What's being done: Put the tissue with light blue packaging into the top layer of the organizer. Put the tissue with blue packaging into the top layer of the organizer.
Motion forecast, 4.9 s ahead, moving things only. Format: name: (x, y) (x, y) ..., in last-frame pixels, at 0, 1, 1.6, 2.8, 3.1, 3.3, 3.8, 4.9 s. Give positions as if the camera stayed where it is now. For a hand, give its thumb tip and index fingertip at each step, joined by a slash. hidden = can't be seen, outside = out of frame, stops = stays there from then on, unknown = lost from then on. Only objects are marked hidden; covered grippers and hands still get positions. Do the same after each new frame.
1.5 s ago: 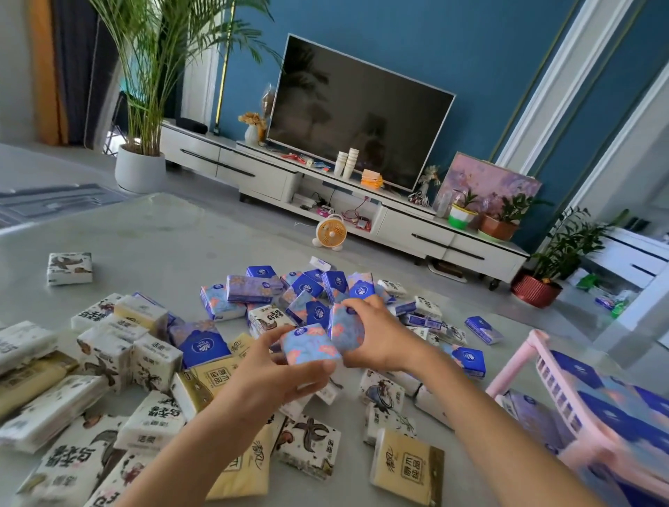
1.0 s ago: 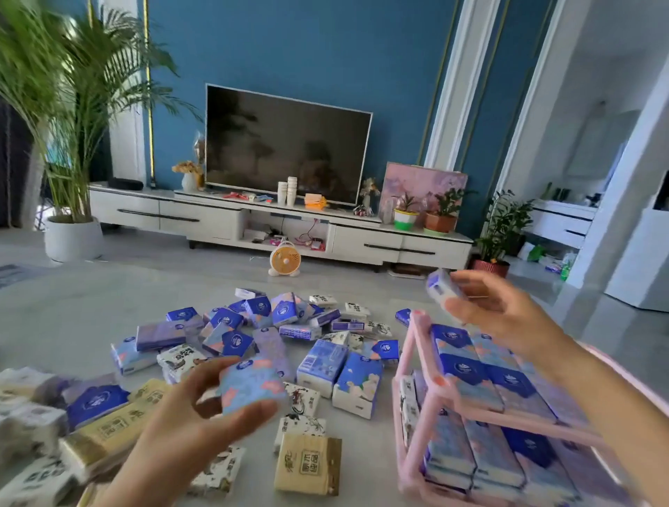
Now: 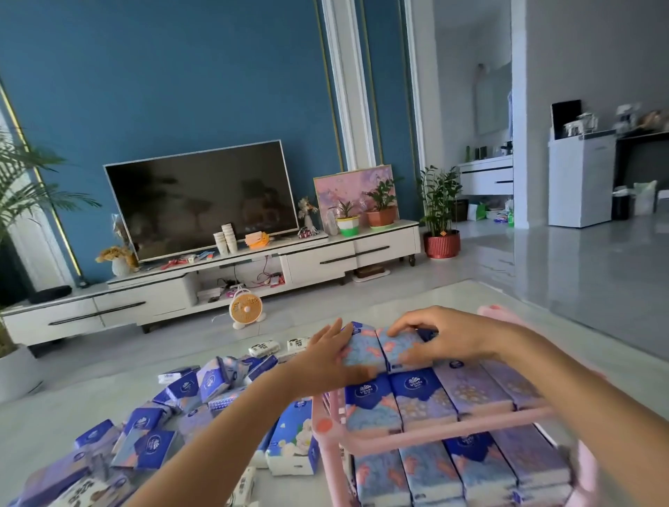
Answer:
dark blue and light blue tissue pack: (144, 448) (144, 448) (144, 448) outside outside outside (141, 492) (438, 335)
purple floral tissue pack: hidden hidden hidden outside (101, 499) (101, 493) outside (478, 334)
left hand: (380, 366)/(355, 318) (205, 435)/(214, 420) outside outside outside outside outside/(85, 479) (423, 314)/(415, 311)
right hand: (395, 356)/(378, 332) (321, 363)/(296, 338) (136, 476)/(140, 444) (84, 498)/(71, 458) outside/(95, 478) outside/(108, 457) (184, 479)/(164, 432) (468, 302)/(461, 311)

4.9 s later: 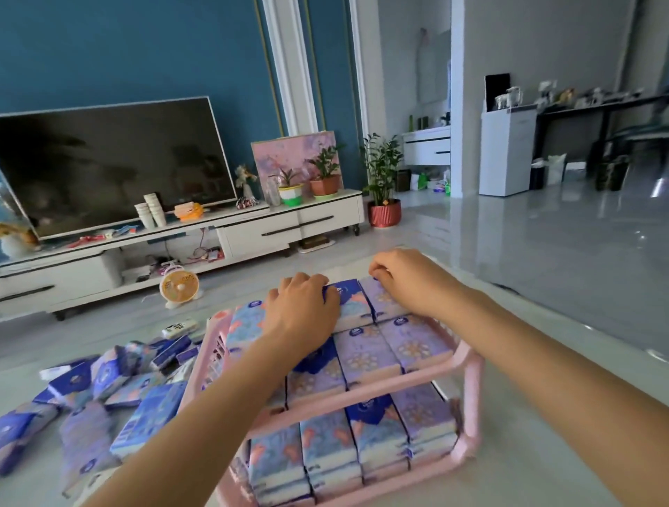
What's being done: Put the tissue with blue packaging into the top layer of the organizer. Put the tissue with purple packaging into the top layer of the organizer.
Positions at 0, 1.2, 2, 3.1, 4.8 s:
purple floral tissue pack: (89, 460) (89, 460) (89, 460) outside (142, 392)
purple floral tissue pack: (85, 423) (85, 423) (85, 423) hidden (328, 318)
left hand: (330, 281)/(327, 278) (299, 303)/(300, 284) outside outside (143, 492)/(136, 346)
right hand: (378, 266)/(372, 276) (340, 289)/(334, 274) (98, 349)/(43, 367) outside (298, 340)/(322, 309)

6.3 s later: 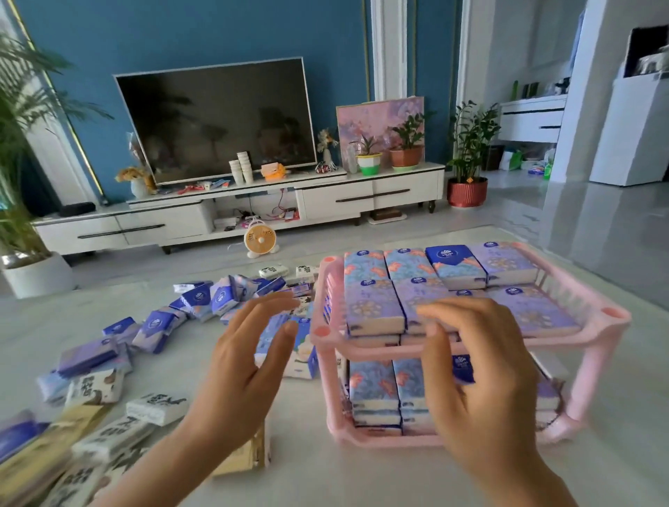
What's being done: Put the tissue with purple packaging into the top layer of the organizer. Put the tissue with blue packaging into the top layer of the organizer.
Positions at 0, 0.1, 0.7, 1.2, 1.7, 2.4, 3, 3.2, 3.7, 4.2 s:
dark blue and purple tissue pack: (223, 295) (223, 295) (223, 295) (219, 295) (182, 311) (108, 366) (113, 382) (207, 355) (468, 278) (487, 292)
dark blue and purple tissue pack: (158, 328) (158, 328) (158, 328) (158, 328) (158, 328) (161, 323) (122, 343) (252, 358) (553, 278) (526, 286)
left hand: (294, 323)/(308, 305) (255, 343)/(273, 324) (138, 390)/(145, 368) (124, 379)/(129, 365) (86, 370)/(89, 352) (92, 375)/(89, 375) (94, 399)/(85, 361) unknown
right hand: (439, 323)/(418, 308) (402, 349)/(377, 348) (231, 416)/(204, 429) (203, 295)/(230, 277) (165, 297)/(173, 279) (147, 324)/(189, 306) (102, 317)/(130, 296) (239, 303)/(259, 306) (580, 253)/(562, 242) (542, 277)/(527, 293)

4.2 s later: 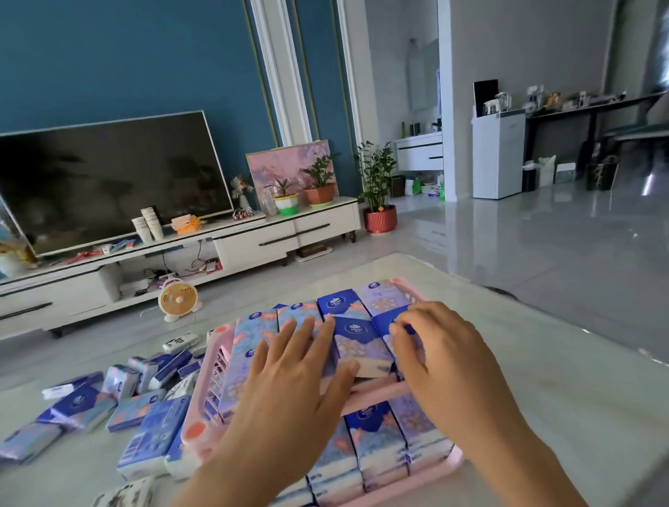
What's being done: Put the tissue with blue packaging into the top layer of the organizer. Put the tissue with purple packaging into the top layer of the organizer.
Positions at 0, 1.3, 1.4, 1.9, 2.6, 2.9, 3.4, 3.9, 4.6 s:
dark blue and purple tissue pack: (361, 345) (353, 357) stops
left hand: (348, 374)/(331, 290) (311, 376)/(294, 306) (313, 358)/(293, 305) (282, 313)/(271, 289) (309, 357)/(302, 309) (264, 319)/(264, 302) outside outside outside
right hand: (402, 321)/(400, 335) (366, 365)/(372, 339) (366, 359)/(372, 340) (345, 302)/(351, 287) (337, 319)/(337, 296) (350, 288)/(345, 258) outside outside outside

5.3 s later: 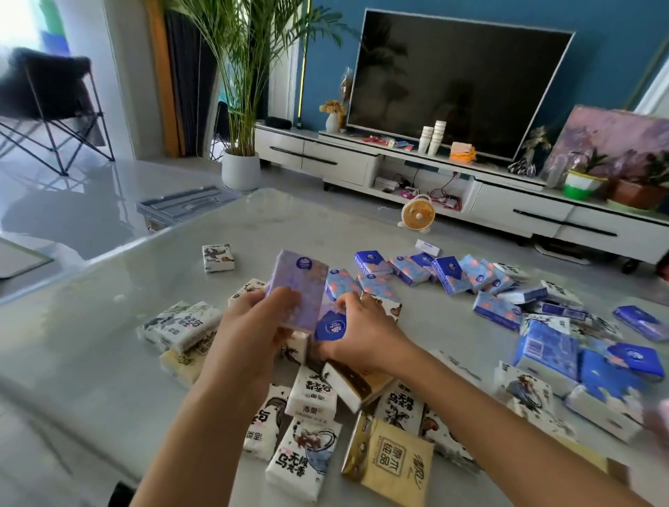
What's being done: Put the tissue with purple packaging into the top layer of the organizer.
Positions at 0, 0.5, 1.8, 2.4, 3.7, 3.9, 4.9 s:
purple floral tissue pack: (297, 290) (358, 353) outside outside outside outside outside
dark blue and purple tissue pack: (331, 322) (513, 354) outside outside outside outside outside
left hand: (300, 298)/(303, 297) (358, 354)/(365, 349) outside outside outside outside outside
right hand: (304, 345)/(335, 299) (557, 337)/(495, 298) outside outside outside outside outside

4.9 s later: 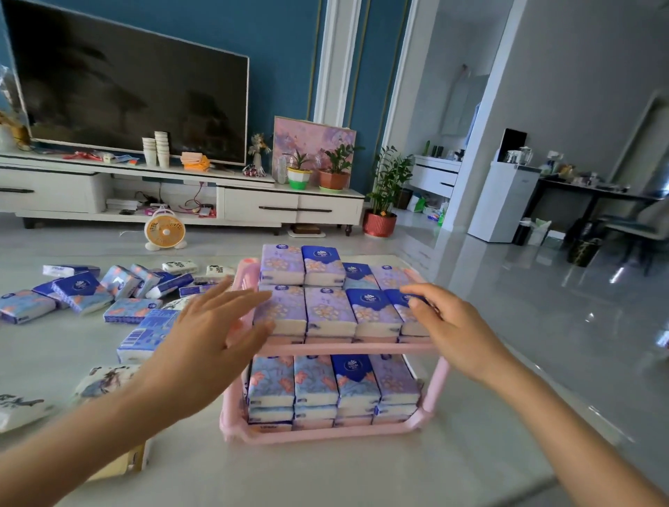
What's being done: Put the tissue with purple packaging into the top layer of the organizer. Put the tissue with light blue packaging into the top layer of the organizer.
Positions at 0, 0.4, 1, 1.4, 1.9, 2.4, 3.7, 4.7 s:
light blue floral tissue pack: (132, 309) (132, 309) (132, 309) (132, 309) (132, 309) (132, 309) (60, 360) (59, 357)
dark blue and light blue tissue pack: hidden hidden hidden hidden (233, 308) (233, 308) hidden (164, 290)
left hand: (279, 320)/(278, 280) (269, 322)/(275, 287) (276, 317)/(274, 282) (271, 310)/(264, 259) (66, 407)/(100, 385) (1, 392)/(40, 369) outside/(5, 350) outside
right hand: (409, 298)/(393, 286) (375, 320)/(365, 288) (369, 324)/(354, 290) (358, 325)/(349, 285) (184, 387)/(167, 390) (107, 325)/(96, 312) outside (172, 280)/(188, 270)

